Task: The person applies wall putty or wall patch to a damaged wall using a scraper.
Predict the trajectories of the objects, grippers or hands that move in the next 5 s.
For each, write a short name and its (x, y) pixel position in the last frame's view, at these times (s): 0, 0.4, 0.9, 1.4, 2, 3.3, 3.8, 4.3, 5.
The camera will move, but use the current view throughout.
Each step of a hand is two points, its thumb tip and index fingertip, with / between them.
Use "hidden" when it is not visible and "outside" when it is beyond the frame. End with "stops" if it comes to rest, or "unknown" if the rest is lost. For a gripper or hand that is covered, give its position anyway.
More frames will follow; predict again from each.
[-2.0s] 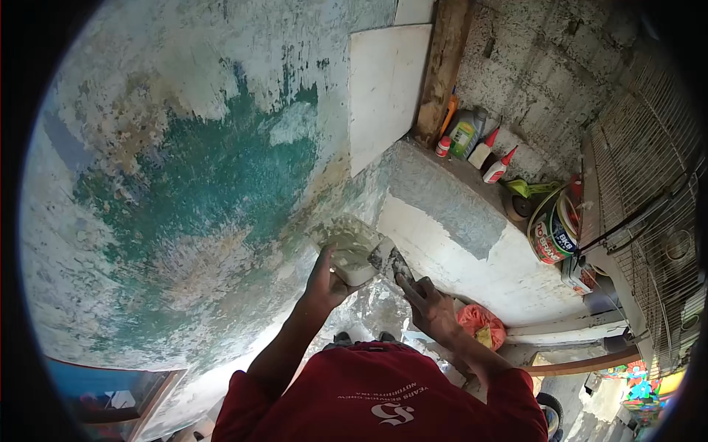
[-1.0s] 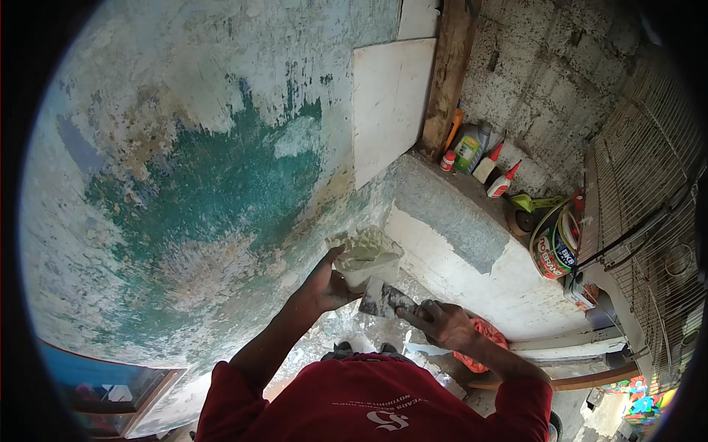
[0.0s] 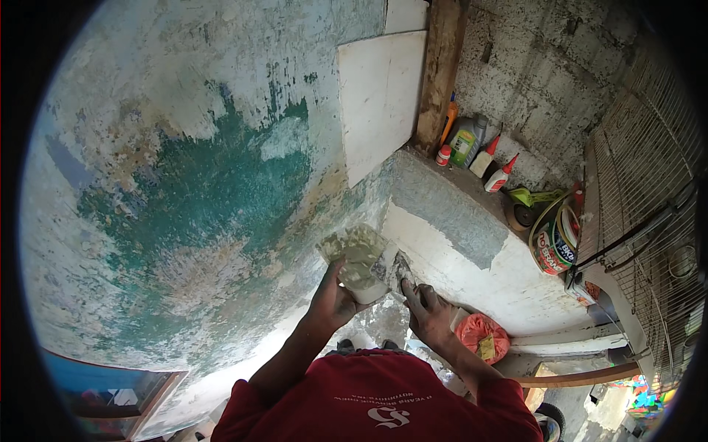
clear plastic tub of putty: (357, 262) (357, 257) (347, 241) (368, 256) (382, 299) (348, 307) (342, 301) (361, 280) (321, 282)
metal putty scraper: (406, 278) (398, 292) (436, 275) (436, 272) (432, 318) (379, 327) (391, 297) (398, 273) (356, 274)
left hand: (340, 257)/(367, 255) (331, 247)/(359, 249) (329, 244)/(347, 240) (360, 260)/(352, 256) (378, 293)/(373, 304) (343, 311)/(348, 309) (344, 317)/(336, 302) (354, 286)/(354, 283) (308, 287)/(317, 279)
right hand: (409, 303)/(402, 282) (412, 315)/(395, 294) (453, 287)/(434, 289) (465, 292)/(447, 263) (443, 324)/(431, 309) (391, 340)/(378, 335) (402, 309)/(387, 303) (411, 283)/(395, 282) (377, 285)/(363, 288)

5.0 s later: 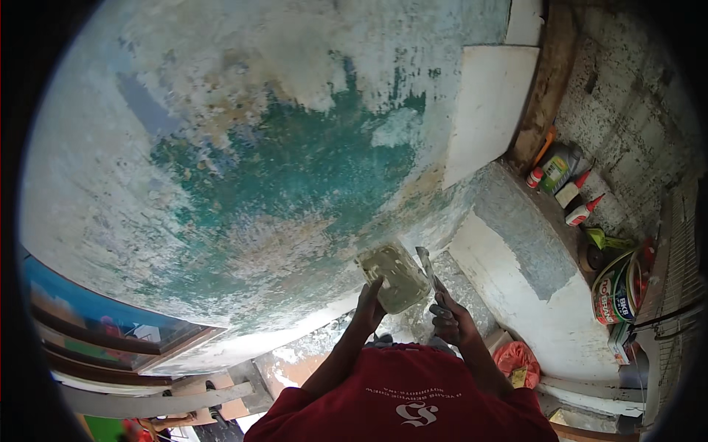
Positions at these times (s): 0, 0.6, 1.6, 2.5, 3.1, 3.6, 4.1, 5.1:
clear plastic tub of putty: (394, 277) (381, 278) (313, 284) (306, 282) (310, 282) (311, 289) (319, 312) (326, 304)
metal putty scraper: (433, 278) (410, 293) (284, 211) (274, 177) (277, 175) (278, 183) (286, 210) (266, 182)
left hand: (381, 279)/(390, 272) (364, 279)/(377, 275) (282, 279)/(306, 274) (273, 279)/(300, 272) (279, 280)/(305, 273) (280, 288)/(305, 280) (290, 313)/(310, 302) (302, 293)/(322, 295)
right hand: (449, 294)/(435, 294) (426, 307)/(406, 292) (292, 234)/(291, 192) (299, 192)/(270, 178) (305, 190)/(262, 184) (306, 206)/(265, 193) (301, 242)/(281, 216) (270, 214)/(259, 185)

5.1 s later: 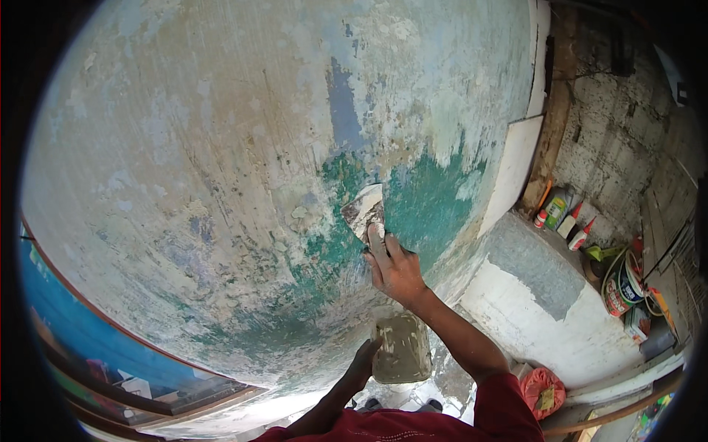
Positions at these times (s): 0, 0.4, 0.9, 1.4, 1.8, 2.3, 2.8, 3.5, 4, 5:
metal putty scraper: (373, 225) (394, 253) (386, 241) (372, 225) (366, 224) (385, 239) (383, 248) (364, 226) (383, 231) (366, 227)
right hand: (369, 256)/(371, 226) (397, 284)/(399, 250) (393, 278)/(389, 237) (372, 261)/(374, 223) (362, 255)/(364, 222) (386, 279)/(389, 240) (391, 286)/(388, 242) (362, 256)/(363, 223) (383, 271)/(383, 228) (363, 257)/(365, 225)

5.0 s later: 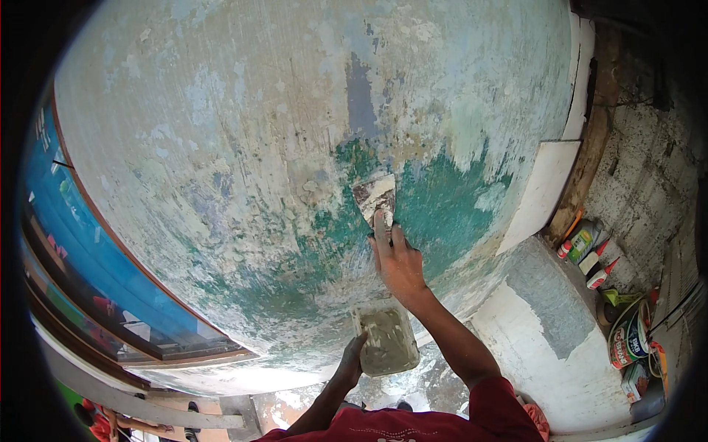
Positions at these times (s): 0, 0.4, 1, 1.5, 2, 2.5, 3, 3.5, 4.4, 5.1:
clear plastic tub of putty: (394, 341) (394, 342) (387, 344) (385, 346) (382, 352) (370, 338) (364, 338) (372, 348) (376, 343) (383, 365)
metal putty scraper: (381, 215) (393, 237) (386, 216) (378, 210) (408, 274) (419, 340) (410, 366) (414, 375) (429, 355) (421, 391)
right hand: (373, 244)/(379, 213) (390, 270)/(395, 231) (386, 254)/(387, 212) (374, 239)/(379, 206) (417, 287)/(407, 261) (424, 361)/(419, 340) (422, 384)/(411, 366) (429, 392)/(413, 376) (457, 364)/(440, 348) (424, 393)/(411, 383)

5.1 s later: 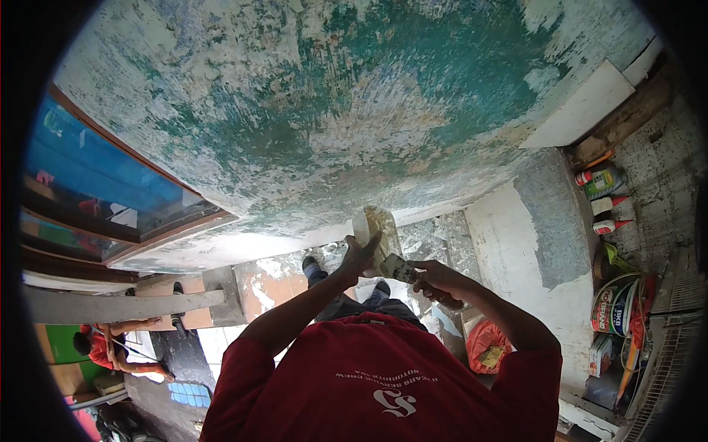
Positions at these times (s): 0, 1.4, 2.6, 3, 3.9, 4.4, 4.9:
clear plastic tub of putty: (376, 238) (353, 223) (346, 226) (359, 225) (390, 200) stops
metal putty scraper: (414, 277) (422, 90) (387, 23) (375, 56) (453, 90) (409, 43) (409, 55)
left hand: (379, 231)/(360, 239) (332, 214)/(335, 222) (333, 216)/(344, 220) (346, 209)/(352, 213) (362, 195)/(373, 192) stops
right hand: (418, 281)/(404, 265) (425, 98)/(451, 85) (350, 53)/(402, 20) (349, 93)/(385, 57) (456, 117)/(461, 84) (420, 76)/(417, 49) (420, 92)/(415, 66)

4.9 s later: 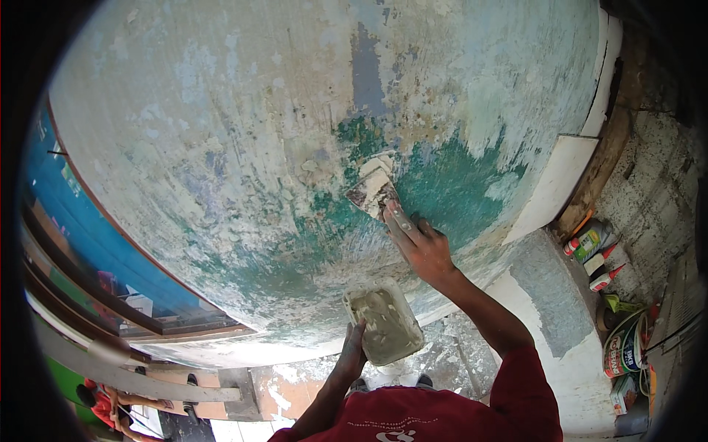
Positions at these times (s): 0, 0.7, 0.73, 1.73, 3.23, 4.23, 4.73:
clear plastic tub of putty: (384, 323) (384, 327) (384, 327) (373, 331) (361, 332) (354, 333) (368, 338)
metal putty scraper: (384, 203) (391, 187) (391, 187) (388, 188) (404, 206) (392, 191) (390, 192)
left hand: (361, 320)/(369, 315) (359, 323)/(374, 318) (358, 323)/(374, 318) (349, 329)/(362, 322) (339, 327)/(352, 323) (332, 327)/(344, 323) (348, 329)/(359, 324)
right hand: (397, 233)/(389, 215) (384, 222)/(385, 194) (384, 222)/(384, 195) (381, 222)/(377, 195) (405, 258)/(409, 212) (383, 228)/(387, 198) (390, 245)/(389, 203)

